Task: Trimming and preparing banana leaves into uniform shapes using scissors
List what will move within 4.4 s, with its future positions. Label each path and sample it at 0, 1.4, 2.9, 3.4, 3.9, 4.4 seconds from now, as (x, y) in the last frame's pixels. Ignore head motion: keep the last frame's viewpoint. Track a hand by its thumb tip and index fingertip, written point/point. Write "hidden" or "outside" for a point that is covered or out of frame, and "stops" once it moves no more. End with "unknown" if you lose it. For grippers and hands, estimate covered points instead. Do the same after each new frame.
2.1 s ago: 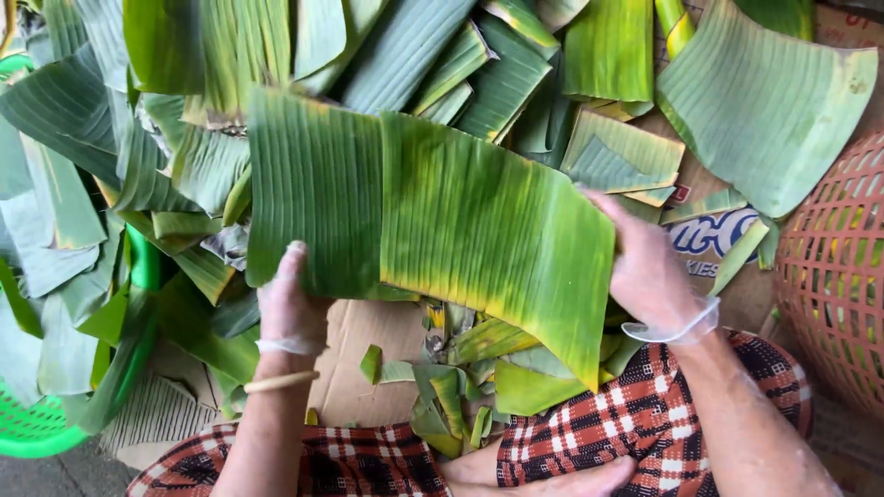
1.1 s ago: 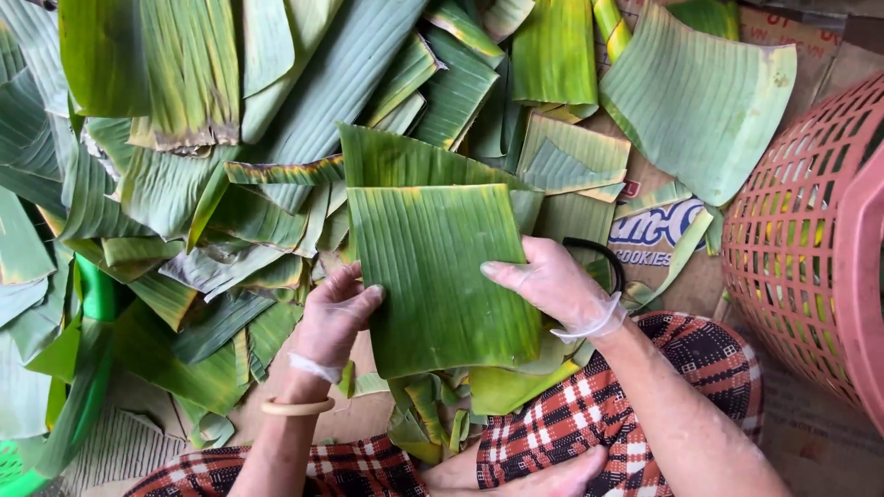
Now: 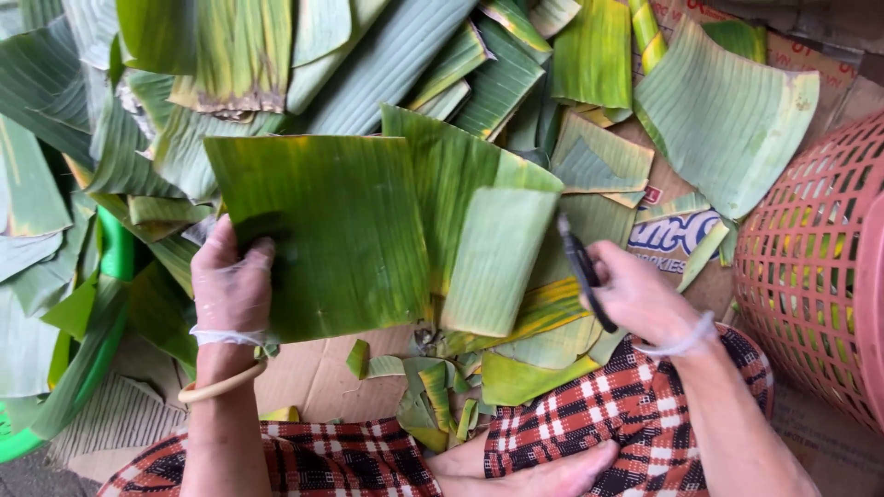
square green banana leaf piece: (326, 235) (429, 331) hidden hidden hidden hidden
wide banana leaf with yellow edge: (474, 207) (474, 207) (425, 203) (452, 225) stops
black-handled scissors: (580, 265) (516, 307) (579, 230) (572, 221) stops
left hand: (275, 246)/(264, 207) (381, 314)/(394, 288) (296, 255)/(295, 245) (367, 290)/(357, 273) (368, 282)/(360, 259) (365, 283)/(359, 264)
right hand: (580, 294)/(579, 265) (518, 367)/(542, 328) (563, 258)/(583, 252) (571, 264)/(589, 229) (543, 289)/(541, 261) (530, 312)/(520, 285)

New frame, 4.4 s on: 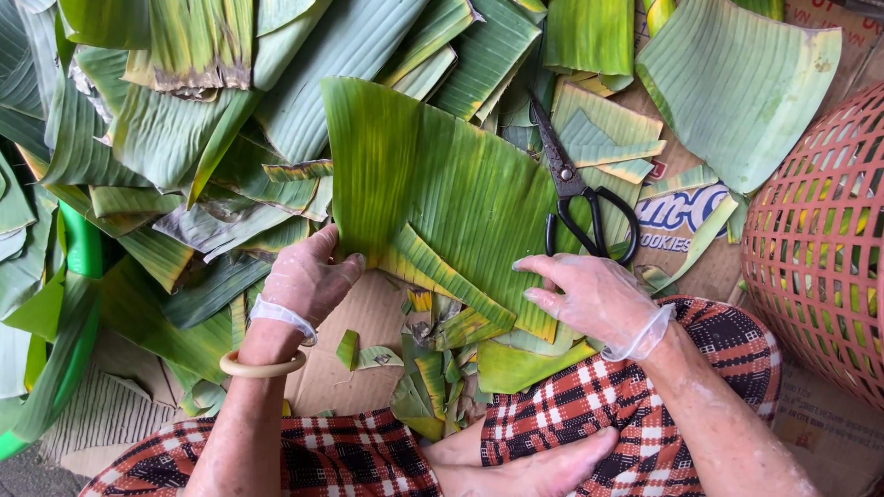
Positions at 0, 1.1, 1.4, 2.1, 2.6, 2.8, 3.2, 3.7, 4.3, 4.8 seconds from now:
left hand: (365, 263)/(359, 244) (356, 268)/(347, 253) (357, 267)/(345, 252) (353, 266)/(340, 251) (354, 263)/(339, 249) (355, 264)/(339, 249) (350, 258)/(334, 248) stops

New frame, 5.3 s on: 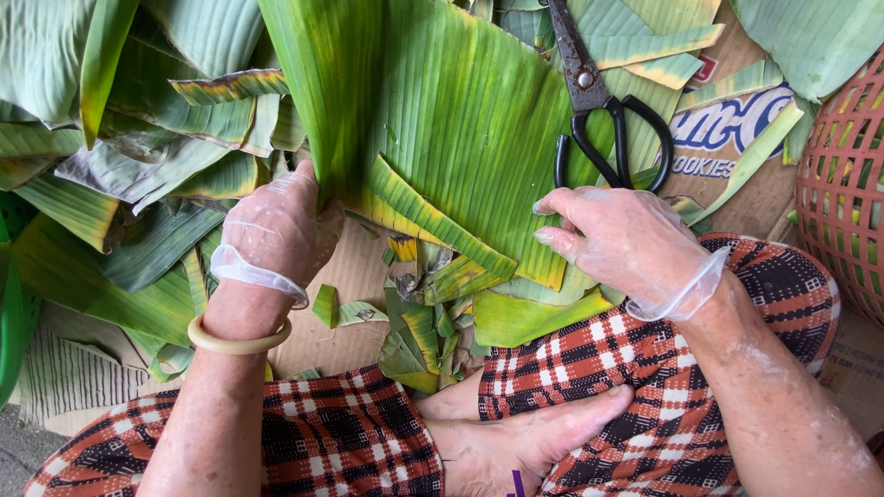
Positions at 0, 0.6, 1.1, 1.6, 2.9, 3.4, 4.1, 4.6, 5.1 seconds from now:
left hand: (332, 206)/(312, 197) (331, 205)/(311, 196) (329, 203)/(308, 194) (321, 199)/(306, 173) (317, 195)/(299, 170) (316, 195)/(297, 173) (318, 192)/(298, 168) (318, 190)/(298, 167) (302, 185)/(316, 143)
right hand: (552, 229)/(547, 212) (551, 229)/(551, 216) (551, 228)/(551, 214) (553, 234)/(553, 204) (551, 235)/(551, 205) (552, 235)/(552, 205) (552, 239)/(552, 207) (553, 238)/(552, 203) (554, 216)/(551, 184)

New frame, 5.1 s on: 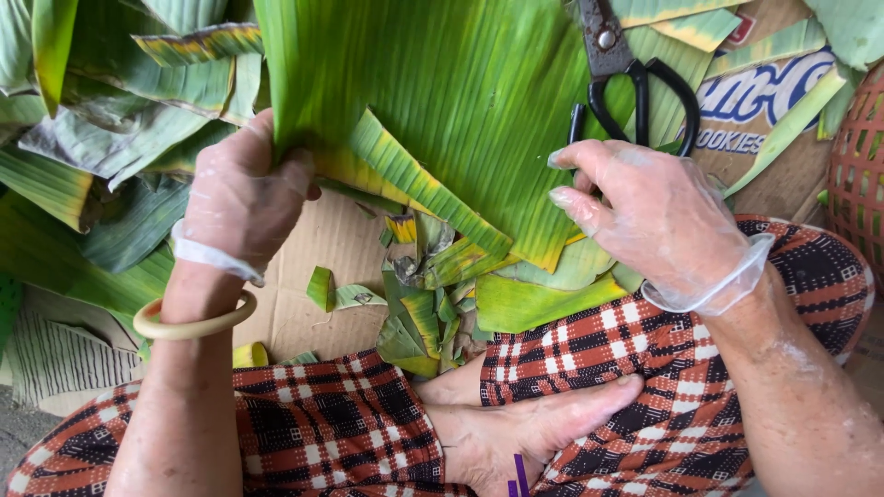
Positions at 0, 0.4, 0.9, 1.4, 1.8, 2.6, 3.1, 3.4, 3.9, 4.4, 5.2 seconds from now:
wide banana leaf with yellow edge: (435, 94) (421, 94) outside outside stops
black-handled scissors: (617, 75) (617, 75) (611, 84) (603, 86) (773, 94) (710, 59) (791, 40) (812, 52) (828, 42) (841, 37) (745, 58)
narrow yellow-edged leaf strip: (428, 186) (428, 186) (428, 186) (428, 186) (369, 45) (310, 27) (474, 97) (542, 126) hidden hidden hidden
bunch of banana leaf scraps: hidden hidden (443, 79) (443, 79) outside outside (449, 39) outside (485, 35) (509, 67) hidden
left hand: (300, 166)/(315, 121) (315, 201)/(314, 162) (21, 123)/(11, 97) (394, 165)/(422, 68) outside (276, 1)/outside (493, 257)/(519, 136) (488, 77)/(526, 4) (557, 134)/(543, 117) (514, 18)/(499, 24) (295, 71)/outside
right hand: (568, 200)/(565, 165) (586, 185)/(596, 115) (607, 176)/(643, 91) (602, 169)/(624, 98) (717, 174)/(705, 150) (678, 160)/(666, 144) (729, 114)/(723, 122) (742, 105)/(734, 119) (752, 100)/(744, 113) (753, 107)/(750, 117) (712, 115)/(710, 125)

